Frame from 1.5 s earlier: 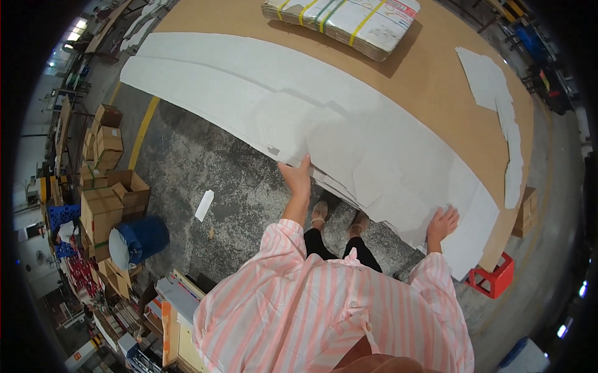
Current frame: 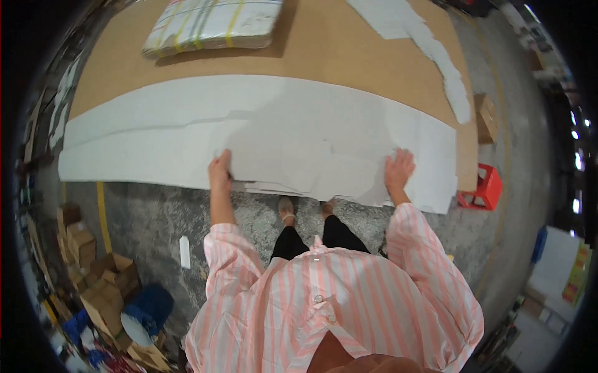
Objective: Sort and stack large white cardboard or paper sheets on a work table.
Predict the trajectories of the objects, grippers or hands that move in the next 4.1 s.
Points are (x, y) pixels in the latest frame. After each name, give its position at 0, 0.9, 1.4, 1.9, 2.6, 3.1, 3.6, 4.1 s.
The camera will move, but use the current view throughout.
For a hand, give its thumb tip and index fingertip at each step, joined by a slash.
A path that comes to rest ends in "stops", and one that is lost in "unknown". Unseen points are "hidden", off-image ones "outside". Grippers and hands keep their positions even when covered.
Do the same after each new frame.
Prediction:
stack of white die-cut cardboard sheets: (294, 161) (312, 164) (340, 152) (396, 150) (309, 171) (318, 162) stops
left hand: (223, 149)/(230, 148) (258, 177)/(284, 163) (327, 175)/(319, 168) (377, 199)/(377, 180) (289, 184)/(278, 175) (306, 180)/(297, 179) (296, 174)/(287, 172) (291, 174)/(285, 169)
right hand: (389, 159)/(402, 150) (397, 159)/(409, 150) (414, 165)/(428, 155) (401, 165)/(415, 153) (443, 116)/(445, 112) (427, 163)/(435, 150) unknown

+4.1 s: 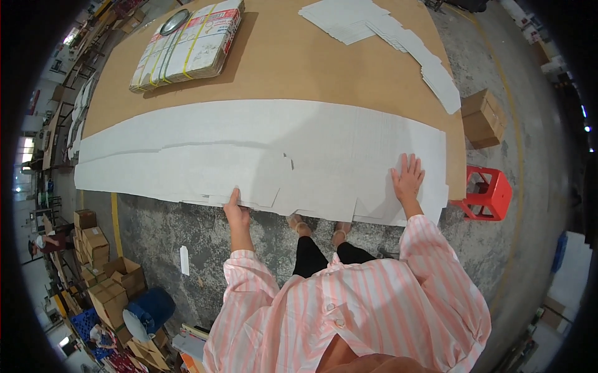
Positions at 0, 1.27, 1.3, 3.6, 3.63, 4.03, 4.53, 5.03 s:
stack of white die-cut cardboard sheets: (263, 177) (269, 176) (269, 176) (271, 172) (272, 172) (274, 171) (296, 171) (296, 180)
left hand: (237, 190)/(235, 187) (238, 188)/(233, 184) (237, 188)/(234, 184) (229, 184)/(231, 180) (231, 184)/(232, 180) (234, 184)/(235, 181) (240, 183)/(233, 187) (258, 183)/(253, 181)

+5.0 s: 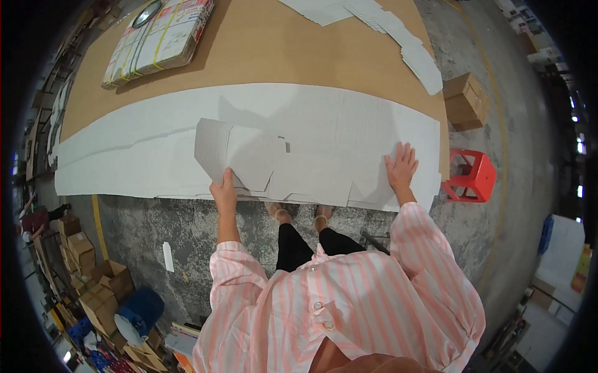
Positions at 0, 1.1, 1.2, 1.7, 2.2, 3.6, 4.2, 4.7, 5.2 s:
stack of white die-cut cardboard sheets: (271, 166) (272, 164) (271, 164) (276, 160) (275, 159) (279, 167) (281, 165) stops
left hand: (232, 171)/(227, 169) (229, 172)/(227, 171) (223, 168)/(224, 167) (223, 164)/(226, 165) (228, 166)/(229, 164) (235, 164)/(238, 163) stops

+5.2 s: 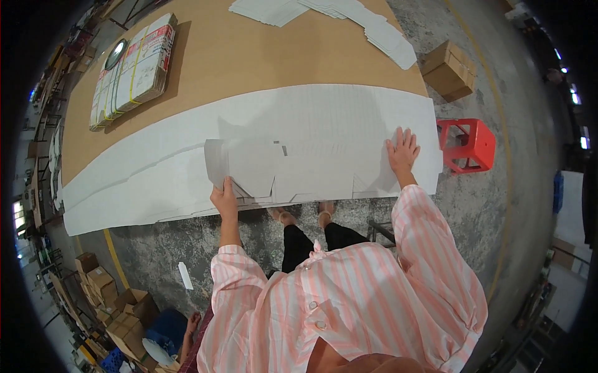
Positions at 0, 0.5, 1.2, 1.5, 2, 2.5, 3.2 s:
stack of white die-cut cardboard sheets: (271, 169) (272, 168) (269, 171) (327, 192) stops
left hand: (229, 179)/(225, 174) (221, 177)/(221, 174) (211, 178)/(208, 178) (239, 182)/(237, 178) (274, 196)/(270, 194) (306, 200)/(305, 198) (275, 205)/(276, 196)
right hand: (389, 142)/(401, 129) (389, 143)/(401, 130) (389, 143)/(402, 130) (393, 144)/(404, 130) (416, 168)/(427, 155) (432, 180)/(438, 170) (412, 162)/(423, 152)

